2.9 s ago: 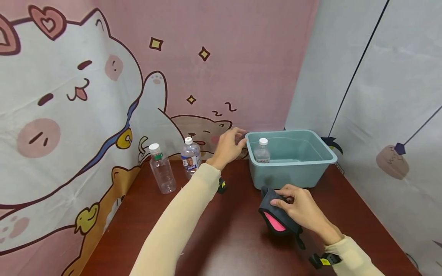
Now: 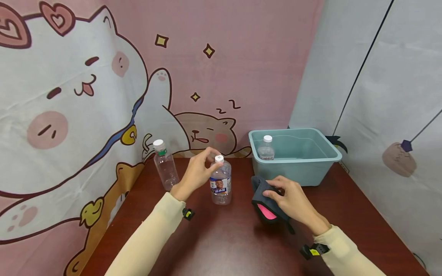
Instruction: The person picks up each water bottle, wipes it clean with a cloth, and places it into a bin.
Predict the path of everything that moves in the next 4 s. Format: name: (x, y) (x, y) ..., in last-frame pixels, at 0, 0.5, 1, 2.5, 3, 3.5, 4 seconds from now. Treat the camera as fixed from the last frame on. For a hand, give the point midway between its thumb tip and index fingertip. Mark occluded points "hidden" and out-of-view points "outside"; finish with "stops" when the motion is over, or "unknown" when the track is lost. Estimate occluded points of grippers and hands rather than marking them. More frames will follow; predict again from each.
clear water bottle with blue label: (220, 182) (229, 190) (233, 194) (237, 200) stops
dark gray and pink cloth: (268, 202) (260, 190) (255, 188) (256, 198) (259, 209) (262, 216) (261, 216)
left hand: (226, 160) (236, 169) (238, 175) (243, 179) stops
right hand: (269, 190) (263, 178) (257, 174) (255, 186) (256, 198) (256, 207) (256, 205)

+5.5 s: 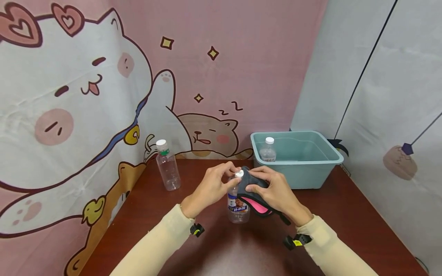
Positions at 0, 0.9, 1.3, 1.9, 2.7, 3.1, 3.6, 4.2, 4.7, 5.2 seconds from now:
dark gray and pink cloth: (255, 194) (259, 198) (261, 208) (262, 221) (263, 219) (261, 212) (257, 194) (256, 194) (259, 197) (262, 203)
right hand: (251, 181) (257, 186) (257, 196) (256, 211) (257, 206) (257, 198) (254, 182) (253, 181) (256, 184) (259, 192)

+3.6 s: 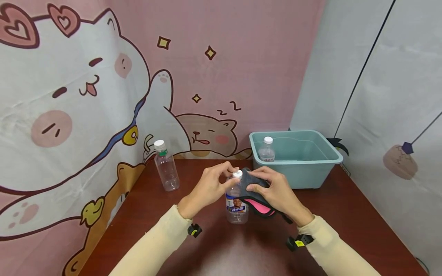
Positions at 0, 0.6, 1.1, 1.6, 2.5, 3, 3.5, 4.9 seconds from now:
dark gray and pink cloth: (255, 194) (254, 194) (258, 198) (260, 204) (259, 222) (260, 219) (261, 211) (256, 192)
right hand: (252, 182) (251, 182) (254, 185) (257, 192) (255, 214) (255, 207) (256, 197) (251, 179)

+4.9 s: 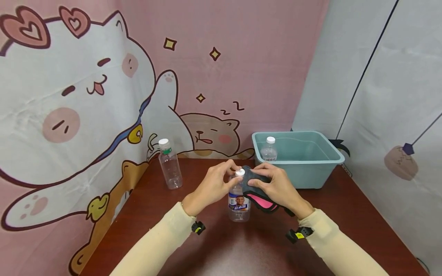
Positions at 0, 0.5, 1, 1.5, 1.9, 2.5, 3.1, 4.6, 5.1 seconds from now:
dark gray and pink cloth: (258, 190) (267, 187) (269, 187) (265, 190) (255, 186) (249, 193) (251, 203) (249, 201) (245, 193)
right hand: (253, 178) (264, 172) (268, 171) (263, 174) (253, 170) (246, 182) (250, 195) (250, 191) (249, 178)

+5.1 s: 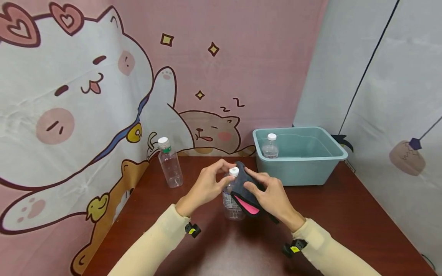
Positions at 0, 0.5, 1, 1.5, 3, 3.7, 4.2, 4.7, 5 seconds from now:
dark gray and pink cloth: (247, 192) (245, 193) (245, 194) (251, 203) (255, 206) (248, 191) (249, 192) (254, 194) (257, 199)
right hand: (250, 177) (250, 178) (248, 182) (252, 193) (252, 193) (247, 177) (247, 178) (251, 181) (254, 189)

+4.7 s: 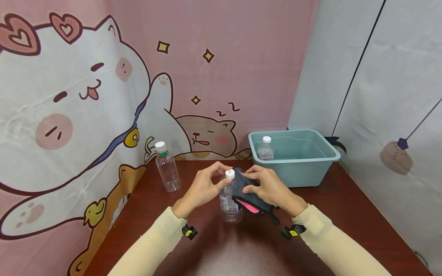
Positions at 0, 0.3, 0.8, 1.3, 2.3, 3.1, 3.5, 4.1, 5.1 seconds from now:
dark gray and pink cloth: (249, 195) (253, 201) (254, 215) (255, 220) (253, 198) (248, 191) (256, 191) (264, 190) (264, 193)
right hand: (247, 183) (250, 190) (250, 205) (249, 210) (249, 186) (243, 178) (253, 176) (261, 177) (261, 179)

